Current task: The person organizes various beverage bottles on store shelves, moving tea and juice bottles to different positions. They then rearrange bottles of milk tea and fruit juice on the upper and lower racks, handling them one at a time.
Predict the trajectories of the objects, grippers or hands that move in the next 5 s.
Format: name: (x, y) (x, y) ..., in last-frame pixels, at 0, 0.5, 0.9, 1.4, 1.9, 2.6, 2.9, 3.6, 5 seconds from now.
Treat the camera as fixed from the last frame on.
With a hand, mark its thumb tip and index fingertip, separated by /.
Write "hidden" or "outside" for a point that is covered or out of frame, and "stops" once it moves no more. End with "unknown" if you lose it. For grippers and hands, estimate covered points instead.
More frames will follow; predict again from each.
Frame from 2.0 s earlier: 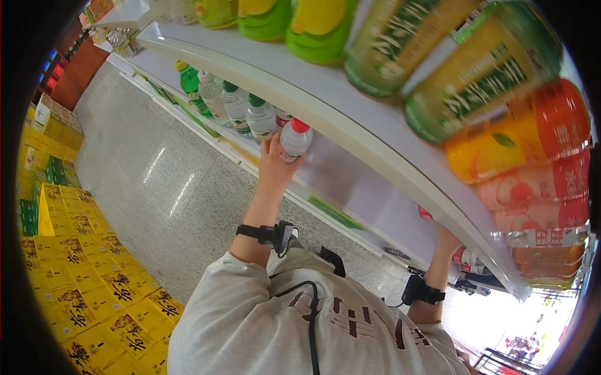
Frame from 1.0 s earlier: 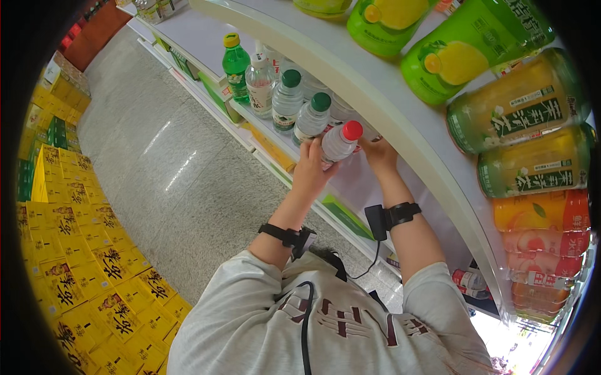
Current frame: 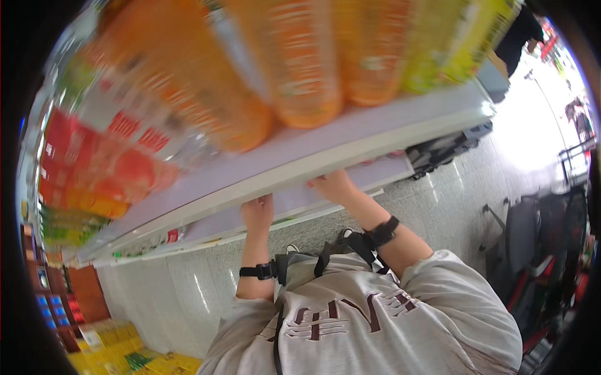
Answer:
red-capped water bottle: (351, 158) (390, 142) (308, 174) (189, 235) (166, 242) (165, 241) (172, 242) (175, 244) hidden
red-capped water bottle: hidden (398, 136) (401, 149) hidden hidden hidden hidden hidden hidden
white yogurt drink bottle: (52, 245) (52, 245) (52, 245) (52, 245) (52, 245) (52, 245) (52, 245) (52, 245) (63, 223)
left hand: (265, 191)/(263, 186) (374, 152)/(351, 132) (309, 170)/(284, 156) (209, 226)/(189, 230) (191, 230)/(176, 234) (194, 230)/(177, 230) (195, 231)/(181, 232) (192, 239)/(175, 236) (75, 239)/(68, 231)
right hand: (308, 173)/(306, 173) (407, 167)/(410, 162) (389, 151)/(410, 136) (405, 140)/(413, 132) (316, 163)/(319, 152) (311, 205)/(314, 194) (323, 225)/(326, 215) (274, 219)/(274, 212) (72, 252)/(72, 241)

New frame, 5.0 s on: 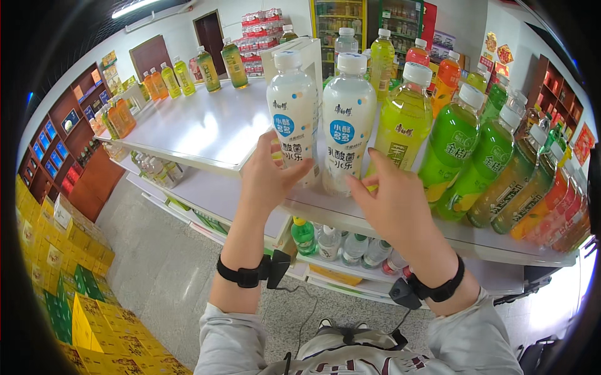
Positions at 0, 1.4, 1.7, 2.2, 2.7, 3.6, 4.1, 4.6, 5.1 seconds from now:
white yogurt drink bottle: (292, 117) (314, 72) (335, 91) (347, 86) (335, 86) (366, 138) stops
white yogurt drink bottle: (347, 127) (343, 117) (351, 122) (289, 122) (283, 122) (350, 203) stops
yellow pomelo tea bottle: (402, 127) (402, 127) (402, 127) (402, 127) (402, 127) (402, 127) (400, 148) (373, 114) (349, 109)
green kumquat lemon bottle: (449, 145) (449, 145) (449, 145) (449, 145) (449, 145) (446, 147) (434, 132) (433, 133) (419, 145)
left hand: (310, 162)/(279, 134) (323, 121)/(312, 105) (338, 127)/(323, 109) (334, 111)/(343, 110) (315, 117)/(327, 115) (330, 106)/(313, 59) (415, 111)/(378, 98) (390, 81)/(360, 68) (357, 71)/(335, 63)
right hand: (347, 183)/(369, 172) (310, 163)/(350, 172) (331, 158)/(360, 170) (281, 160)/(314, 166) (272, 164)/(314, 166) (427, 173)/(451, 181) (402, 164)/(443, 160) (407, 166)/(446, 160) (391, 178)/(434, 167)

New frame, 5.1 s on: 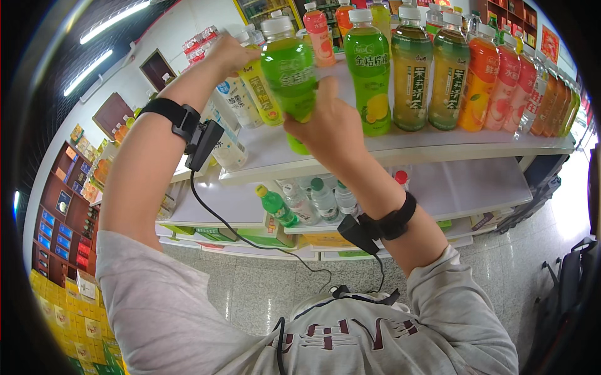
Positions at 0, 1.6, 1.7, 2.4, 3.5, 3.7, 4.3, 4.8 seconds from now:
yellow pomelo tea bottle: (260, 87) (276, 102) (276, 102) (276, 102) (276, 102) (276, 102) hidden hidden
green kumquat lemon bottle: (292, 82) (256, 137) stops
green kumquat lemon bottle: (369, 73) (373, 75) (376, 75) (301, 64) (282, 59) stops
jasmine tea bottle: (411, 72) (410, 67) (410, 67) (404, 66) (272, 92) (274, 92) (280, 108) (280, 108)
left hand: (257, 56)/(240, 58) (380, 48)/(349, 30) (380, 47)/(350, 32) (290, 35)/(275, 36) (250, 10)/(238, 8) outside outside (454, 59)/(427, 42)
right hand: (289, 119)/(321, 93) (400, 87)/(427, 68) (402, 86)/(430, 68) (395, 95)/(423, 84) (273, 125)/(300, 98) (275, 123)/(302, 99) (310, 123)/(337, 95) (476, 97)/(494, 86)

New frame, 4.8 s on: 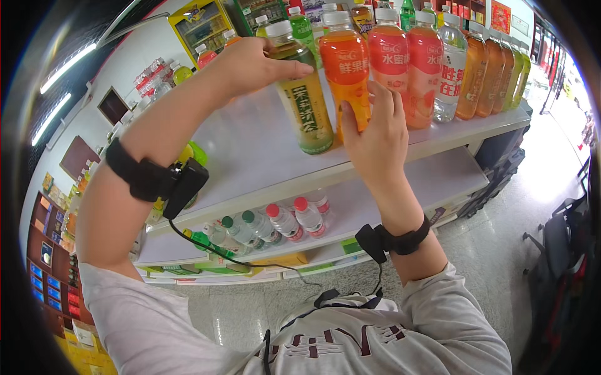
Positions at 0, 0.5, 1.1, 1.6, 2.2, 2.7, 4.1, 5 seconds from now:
jasmine tea bottle: (302, 91) (238, 94) (200, 114) (199, 107) (199, 98) (199, 104) (196, 119) (196, 119)
orange juice bottle: (347, 75) (347, 74) (324, 77) (196, 127) (183, 142) (182, 143) (185, 149) (185, 149)
pink peach drink bottle: (389, 64) (389, 64) (389, 64) (389, 64) (389, 64) (389, 64) (394, 68) (226, 110)
pink peach drink bottle: (423, 72) (423, 72) (423, 72) (423, 72) (423, 72) (423, 72) (430, 64) (435, 74)
left hand: (305, 71)/(284, 61) (234, 68)/(225, 64) (195, 94)/(184, 91) (194, 90)/(190, 89) (201, 93)/(190, 93) (190, 88)/(183, 93) (407, 101)/(374, 76) (258, 145)/(208, 126)
right hand: (349, 106)/(371, 83) (339, 101)/(373, 79) (318, 103)/(348, 80) (200, 156)/(218, 123) (191, 168)/(207, 141) (191, 176)/(208, 136) (415, 93)/(441, 86) (426, 91)/(442, 82)

